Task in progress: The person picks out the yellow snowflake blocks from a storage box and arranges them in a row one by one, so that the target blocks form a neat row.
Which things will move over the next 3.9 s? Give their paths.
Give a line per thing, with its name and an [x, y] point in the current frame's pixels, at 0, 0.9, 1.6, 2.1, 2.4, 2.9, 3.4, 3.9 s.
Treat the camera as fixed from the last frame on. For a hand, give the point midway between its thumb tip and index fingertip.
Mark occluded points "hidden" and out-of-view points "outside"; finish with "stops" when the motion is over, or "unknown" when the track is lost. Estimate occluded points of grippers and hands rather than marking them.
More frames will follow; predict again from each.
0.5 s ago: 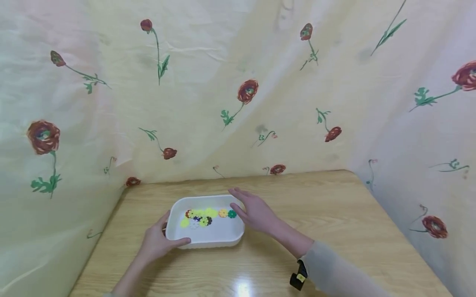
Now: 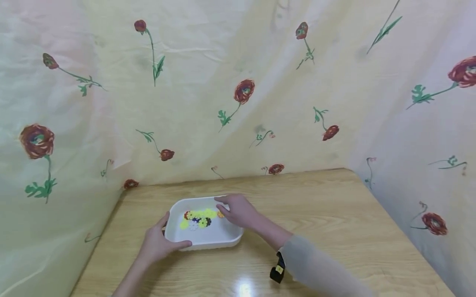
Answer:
yellow snowflake block: [220, 214] hidden hidden [225, 205] [236, 198] [251, 199] [256, 204] [257, 211]
right hand: [224, 204] [228, 215] [230, 214] [229, 209] [240, 201] [255, 200] [261, 205] [262, 212]

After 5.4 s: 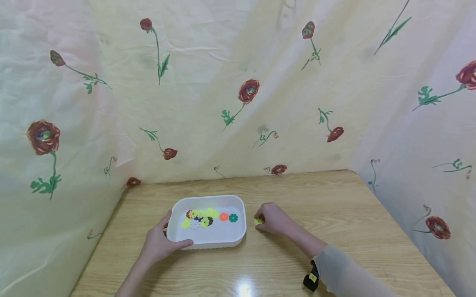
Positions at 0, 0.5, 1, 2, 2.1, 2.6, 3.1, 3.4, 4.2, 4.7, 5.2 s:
yellow snowflake block: [205, 222] [205, 222] [205, 222] [205, 222] [205, 222] [203, 227] [203, 222] [213, 210] [230, 202] [238, 201] [249, 201]
right hand: [264, 224] [262, 208] [239, 200] [213, 221] [213, 224] [214, 230] [211, 224] [218, 213] [235, 206] [243, 205] [255, 204]

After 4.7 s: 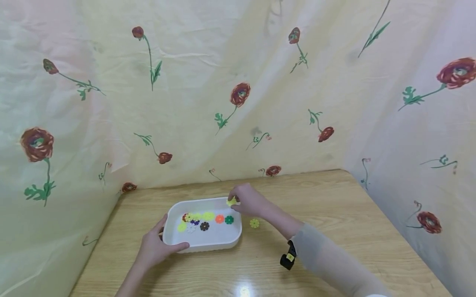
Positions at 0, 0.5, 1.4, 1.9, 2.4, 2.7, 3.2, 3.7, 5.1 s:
yellow snowflake block: [232, 201] [243, 202] [259, 205] [266, 210] [267, 215] [265, 219] [265, 222] [265, 222] hidden
right hand: [237, 205] [250, 204] [266, 208] [273, 212] [273, 216] [272, 220] [272, 224] [272, 224] [232, 206]

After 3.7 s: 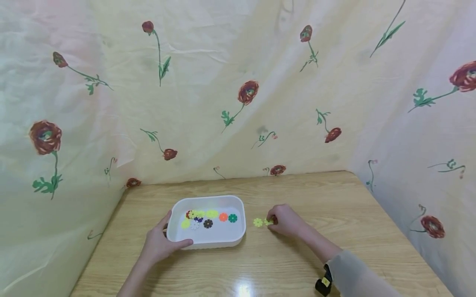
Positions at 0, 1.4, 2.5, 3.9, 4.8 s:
yellow snowflake block: [210, 214] [210, 214] [210, 214] [215, 219] [272, 194]
left hand: [188, 225] [188, 224] [188, 224] [197, 221] [196, 224]
right hand: [276, 224] [236, 204] [222, 216] [223, 221] [277, 197]

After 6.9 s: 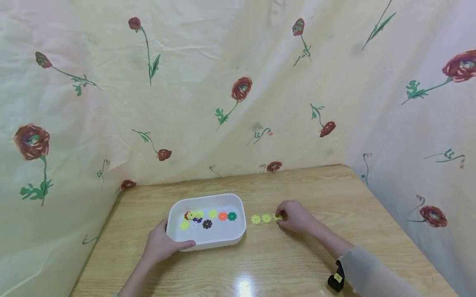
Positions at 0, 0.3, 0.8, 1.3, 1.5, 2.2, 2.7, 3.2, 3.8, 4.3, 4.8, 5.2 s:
yellow snowflake block: [213, 214] [213, 214] [213, 214] [213, 214] [213, 214] [213, 214] [210, 216] [211, 218] [213, 220] [227, 203] [249, 196] [256, 195]
right hand: [285, 219] [285, 220] [280, 212] [250, 198] [238, 198] [218, 213] [219, 218] [220, 219] [221, 223] [231, 207] [254, 199] [261, 198]

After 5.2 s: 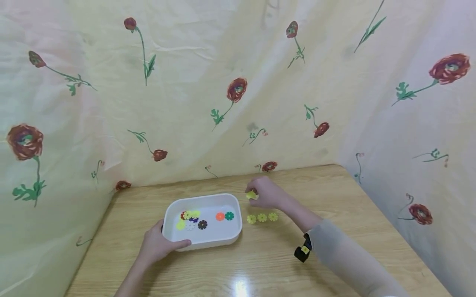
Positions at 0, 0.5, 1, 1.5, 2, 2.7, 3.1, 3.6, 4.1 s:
yellow snowflake block: [251, 195] [256, 196] [261, 197] [267, 198] [274, 201] [281, 204] [282, 207] [282, 211] [282, 213]
right hand: [256, 197] [261, 198] [266, 198] [272, 201] [280, 202] [286, 205] [288, 208] [288, 212] [289, 215]

